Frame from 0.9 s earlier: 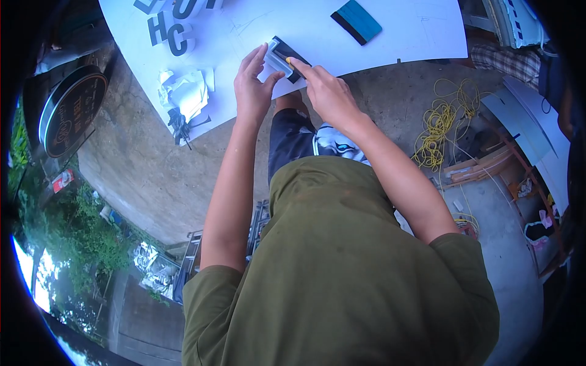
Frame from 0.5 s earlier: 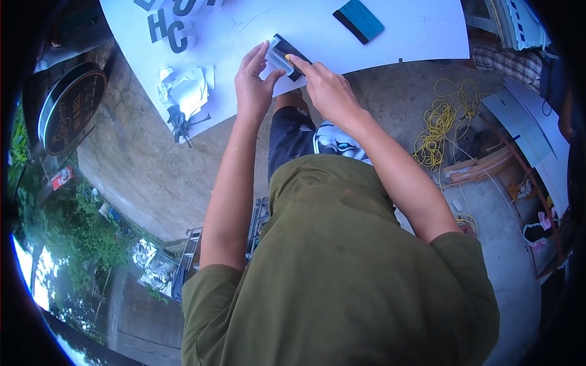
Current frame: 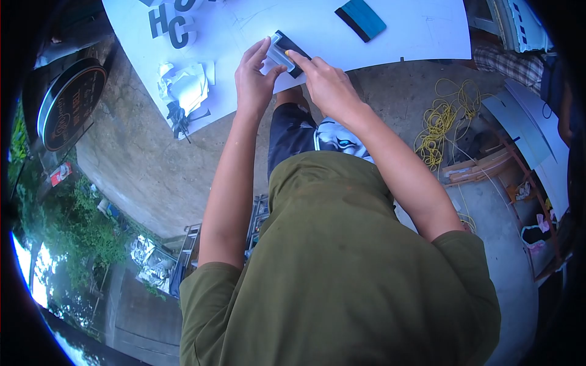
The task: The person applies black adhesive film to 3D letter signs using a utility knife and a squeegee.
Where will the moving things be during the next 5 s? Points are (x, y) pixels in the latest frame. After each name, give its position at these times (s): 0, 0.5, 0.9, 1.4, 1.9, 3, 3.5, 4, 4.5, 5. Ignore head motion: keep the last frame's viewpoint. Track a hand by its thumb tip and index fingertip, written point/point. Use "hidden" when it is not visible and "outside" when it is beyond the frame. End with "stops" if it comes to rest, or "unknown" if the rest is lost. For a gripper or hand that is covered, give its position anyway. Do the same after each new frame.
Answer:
yellow and black utility knife: (290, 54) (305, 68) (310, 74) (324, 81) (325, 72) (316, 68) (319, 73) (375, 61) (383, 55) (393, 52)
3D letter with black adhesive film: (286, 53) (287, 53) (287, 54) (286, 54) (289, 53) (292, 55) (292, 55) (299, 62) (330, 135) (336, 132)
left hand: (287, 68)/(270, 37) (285, 68)/(270, 38) (285, 67)/(269, 38) (284, 66)/(267, 38) (287, 69)/(294, 53) (291, 69)/(291, 57) (291, 68)/(293, 55) (295, 72)/(286, 55) (305, 116)/(341, 98) (305, 120)/(339, 115)
right hand: (311, 79)/(295, 52) (326, 93)/(309, 67) (333, 99)/(314, 72) (337, 100)/(325, 70) (333, 93)/(326, 63) (328, 95)/(320, 66) (330, 100)/(323, 70) (360, 77)/(366, 61) (356, 102)/(369, 55) (360, 90)/(369, 57)

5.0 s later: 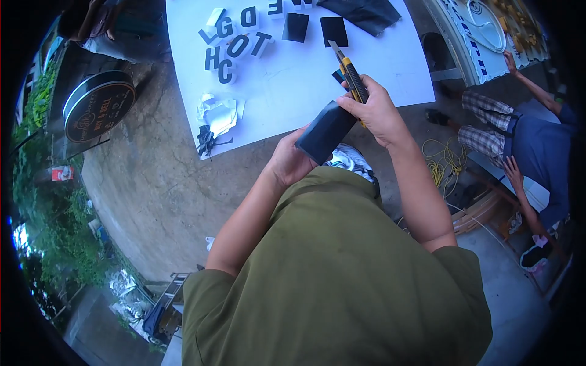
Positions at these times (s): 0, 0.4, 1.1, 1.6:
yellow and black utility knife: (353, 80) (348, 84) (340, 110) (335, 106)
3D letter with black adhesive film: (325, 132) (324, 134) (310, 121) (306, 123)
left hand: (307, 127)/(328, 126) (306, 124)/(329, 124) (295, 123)/(308, 104) (299, 139)/(301, 110)
right hand: (336, 98)/(342, 86) (333, 102)/(340, 90) (317, 134)/(330, 115) (314, 132)/(329, 110)

